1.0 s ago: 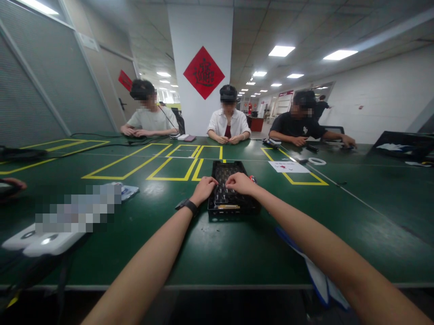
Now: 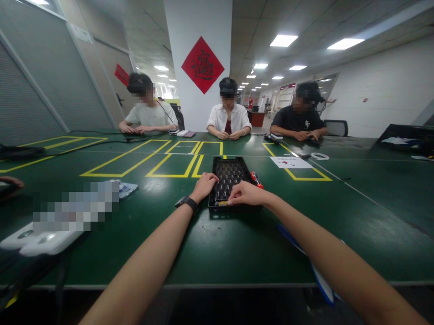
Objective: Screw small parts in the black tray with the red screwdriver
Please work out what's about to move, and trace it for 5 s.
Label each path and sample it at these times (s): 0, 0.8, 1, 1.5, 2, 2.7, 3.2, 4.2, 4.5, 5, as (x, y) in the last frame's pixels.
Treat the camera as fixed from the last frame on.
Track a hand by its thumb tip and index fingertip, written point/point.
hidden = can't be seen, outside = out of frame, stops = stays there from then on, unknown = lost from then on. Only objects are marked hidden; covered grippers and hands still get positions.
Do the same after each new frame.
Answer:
red and black screwdriver: (258, 182) (258, 182) (258, 182) (258, 182) (258, 182) (258, 182) (258, 183) (247, 162) (243, 159) (243, 165)
left hand: (213, 180)/(218, 181) (213, 181)/(219, 181) (213, 180)/(218, 181) (213, 180)/(218, 180) (213, 180)/(218, 181) (213, 180)/(218, 181) (213, 180)/(218, 181) (225, 182)/(225, 183) (230, 192)/(230, 193) (229, 191)/(231, 190)
right hand: (230, 205)/(229, 203) (230, 206)/(230, 204) (229, 197)/(229, 197) (222, 181)/(221, 180) (219, 197)/(220, 196) (220, 203)/(218, 202) (247, 175)/(250, 176) (238, 168)/(239, 169) (237, 172)/(235, 167) (241, 171)/(235, 167)

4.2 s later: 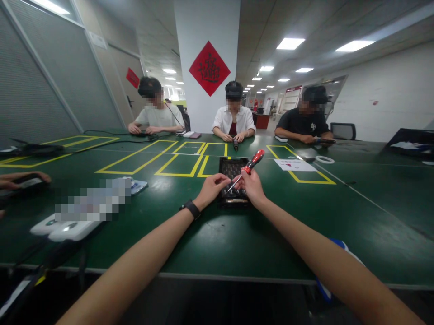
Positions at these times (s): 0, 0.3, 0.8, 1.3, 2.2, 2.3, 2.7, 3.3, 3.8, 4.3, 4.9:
left hand: (230, 183)/(230, 183) (235, 192)/(234, 193) (234, 191)/(236, 191) (235, 191)/(236, 193) (234, 191)/(234, 193) (235, 193)/(233, 192) (235, 192)/(235, 193) (235, 191)/(234, 192) (236, 192)/(234, 192) (235, 192)/(233, 192) (236, 192)/(231, 192)

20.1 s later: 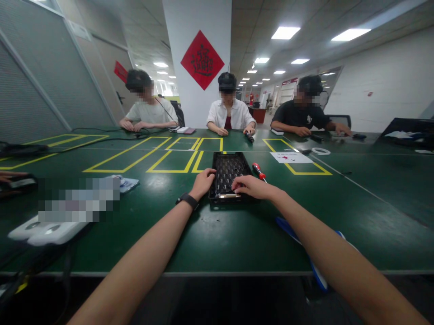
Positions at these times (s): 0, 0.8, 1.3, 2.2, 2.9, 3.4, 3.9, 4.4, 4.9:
red and black screwdriver: (260, 172) (260, 172) (260, 172) (260, 172) (260, 172) (260, 172) (259, 172) (266, 143) (251, 145)
left hand: (213, 175)/(217, 171) (213, 175)/(217, 172) (213, 175)/(217, 172) (213, 175)/(217, 172) (213, 175)/(217, 172) (213, 175)/(217, 172) (213, 175)/(217, 172) (221, 170)/(222, 171) (241, 183)/(238, 184)
right hand: (237, 191)/(234, 191) (237, 192)/(233, 191) (237, 191)/(233, 191) (237, 192)/(233, 191) (237, 192)/(233, 191) (237, 189)/(232, 185) (259, 178)/(267, 177) (258, 155)/(252, 160) (240, 164)/(239, 169)

